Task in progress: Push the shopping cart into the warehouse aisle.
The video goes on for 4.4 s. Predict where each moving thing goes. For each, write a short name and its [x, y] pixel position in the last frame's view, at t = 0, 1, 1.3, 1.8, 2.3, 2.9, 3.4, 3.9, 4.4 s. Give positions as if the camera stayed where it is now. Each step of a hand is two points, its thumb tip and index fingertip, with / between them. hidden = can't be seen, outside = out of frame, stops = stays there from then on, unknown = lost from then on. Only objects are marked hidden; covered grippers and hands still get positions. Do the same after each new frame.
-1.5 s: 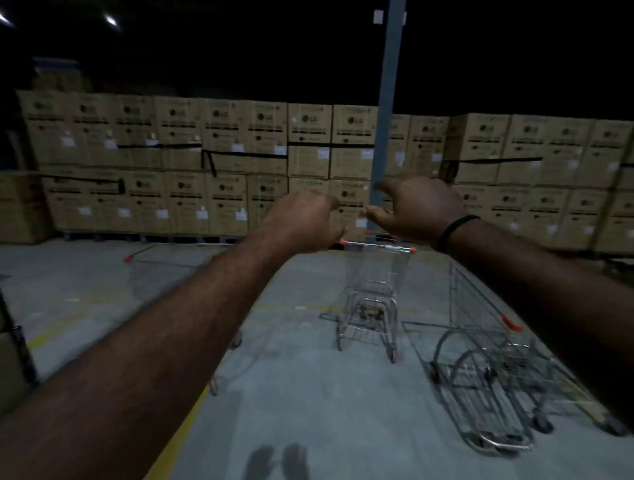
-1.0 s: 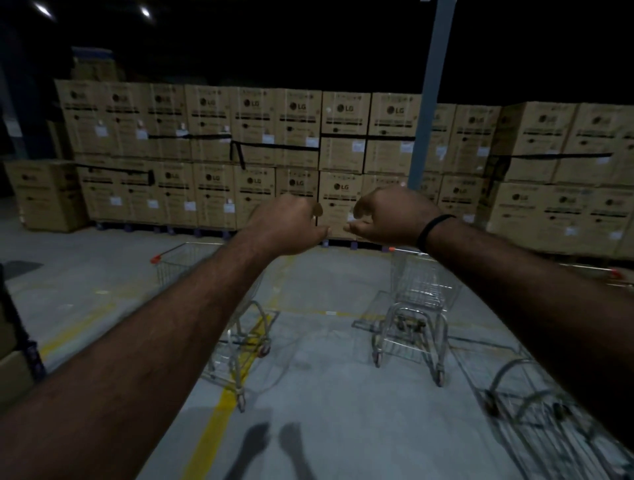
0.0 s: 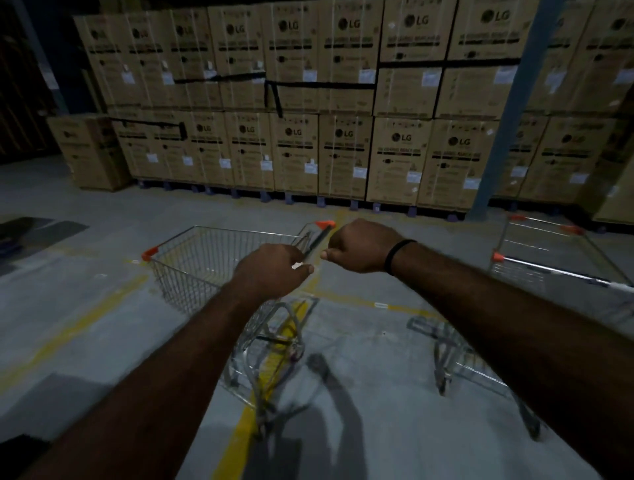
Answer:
wire shopping cart with one red front corner: [236, 292] [242, 294] [232, 299] [234, 302] [225, 319] [213, 356] [217, 406] [232, 472] outside
left hand: [312, 266]/[299, 265] [304, 254]/[302, 260] [309, 242]/[307, 261] [318, 246]/[310, 270] [322, 250]/[320, 273] [330, 260]/[339, 289] [345, 270]/[354, 310] [359, 296]/[382, 326] [387, 340]/[420, 367]
right hand: [323, 248]/[344, 259] [304, 242]/[308, 245] [303, 242]/[312, 249] [316, 248]/[323, 249] [326, 248]/[321, 248] [329, 260]/[317, 261] [342, 275]/[328, 272] [361, 293]/[333, 301] [389, 335]/[353, 338]

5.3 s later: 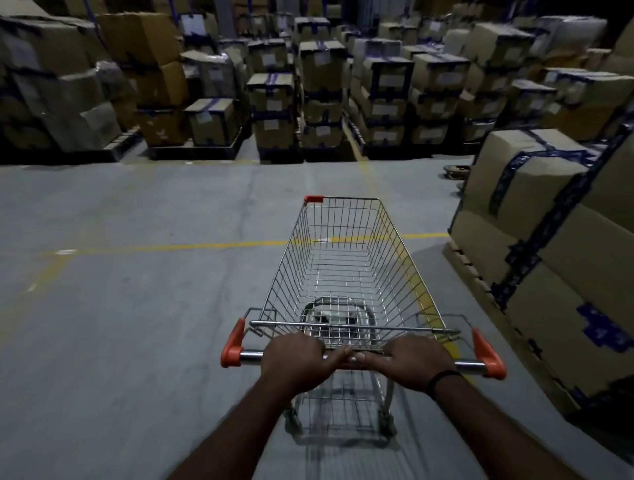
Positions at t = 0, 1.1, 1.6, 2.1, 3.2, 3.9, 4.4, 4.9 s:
wire shopping cart with one red front corner: [345, 292] [209, 187] [132, 168] [107, 145] [48, 116] [39, 104] [37, 96] [36, 91]
left hand: [352, 351]/[310, 359] [217, 217]/[201, 243] [144, 196]/[128, 221] [108, 172]/[94, 192] [48, 137]/[41, 152] [37, 123]/[25, 134] [33, 114]/[23, 125] [35, 106]/[26, 115]
right hand: [356, 358]/[401, 368] [225, 219]/[256, 228] [149, 197]/[184, 206] [115, 171]/[146, 181] [52, 134]/[82, 142] [35, 117]/[66, 132] [34, 110]/[59, 119] [35, 104]/[58, 114]

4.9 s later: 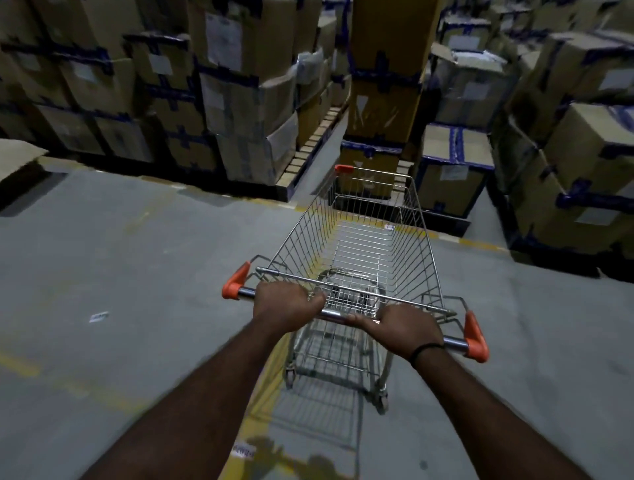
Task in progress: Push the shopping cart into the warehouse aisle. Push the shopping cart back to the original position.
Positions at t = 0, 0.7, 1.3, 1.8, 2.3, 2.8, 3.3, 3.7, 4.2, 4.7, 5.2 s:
wire shopping cart with one red front corner: [355, 262] [355, 257] [334, 262] stops
left hand: [326, 293]/[292, 310] [316, 275]/[293, 296] [456, 308]/[444, 293] outside unknown
right hand: [348, 316]/[387, 335] [340, 296]/[370, 314] [517, 335]/[519, 354] unknown

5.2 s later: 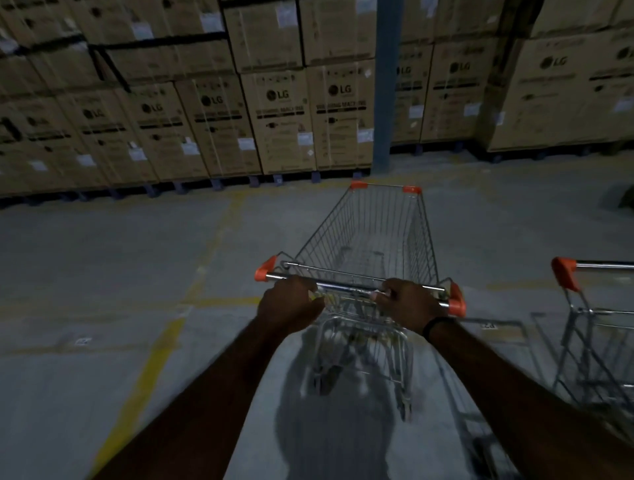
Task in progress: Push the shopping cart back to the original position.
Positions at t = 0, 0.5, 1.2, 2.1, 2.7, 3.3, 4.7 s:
wire shopping cart with two red front corners: [367, 267] [375, 272] [399, 285] [411, 361] [407, 433] outside hidden
left hand: [327, 301]/[315, 293] [331, 283]/[318, 286] [304, 282]/[296, 282] [220, 351]/[230, 337] [173, 374]/[207, 356] [116, 436]/[175, 413] unknown
right hand: [370, 296]/[381, 300] [374, 290]/[396, 300] [325, 298]/[353, 324] [219, 366]/[247, 419] [150, 386]/[143, 453] [77, 442]/outside unknown

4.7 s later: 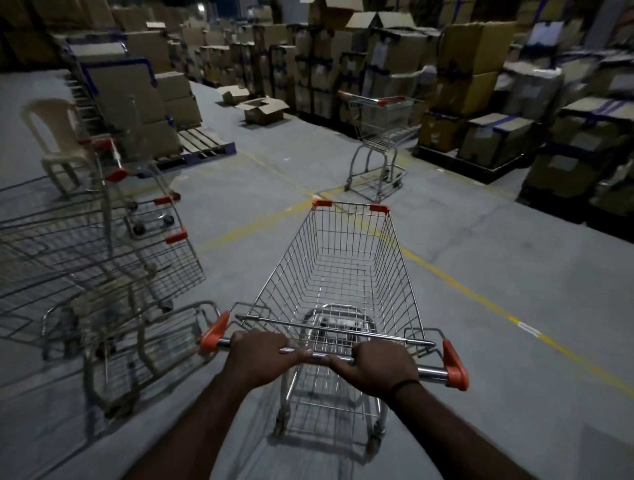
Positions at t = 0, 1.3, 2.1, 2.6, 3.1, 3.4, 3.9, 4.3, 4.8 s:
wire shopping cart with two red front corners: [344, 297] [380, 173] [399, 139] [410, 122] [429, 114] [433, 108] [429, 101] stops
left hand: [317, 351]/[280, 361] [363, 187]/[349, 195] [384, 151]/[372, 158] [396, 132]/[385, 137] [413, 120]/[403, 128] [420, 115]/[410, 123] [419, 110]/[413, 114] stops
right hand: [324, 359]/[365, 369] [370, 191]/[392, 206] [391, 152]/[406, 163] [400, 132]/[413, 144] [418, 121]/[430, 131] [424, 115]/[435, 124] [426, 108]/[435, 115] stops

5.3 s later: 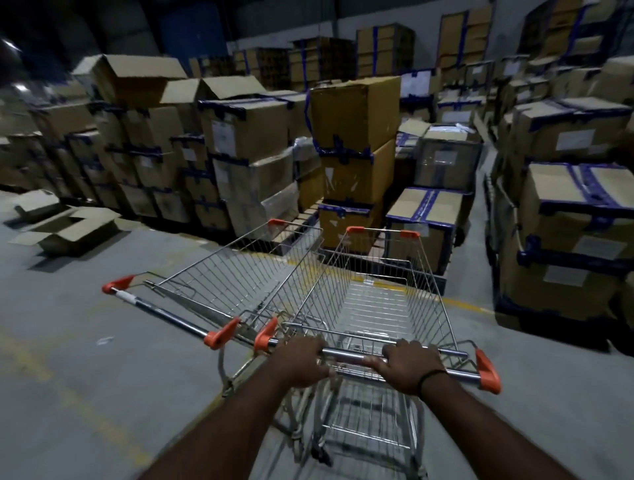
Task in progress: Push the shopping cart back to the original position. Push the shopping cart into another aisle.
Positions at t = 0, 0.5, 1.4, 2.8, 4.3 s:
wire shopping cart with two red front corners: [374, 322] [384, 341] hidden hidden hidden
left hand: [336, 370]/[325, 353] [301, 387]/[289, 375] unknown
right hand: [363, 355]/[387, 358] [317, 368]/[325, 350] unknown

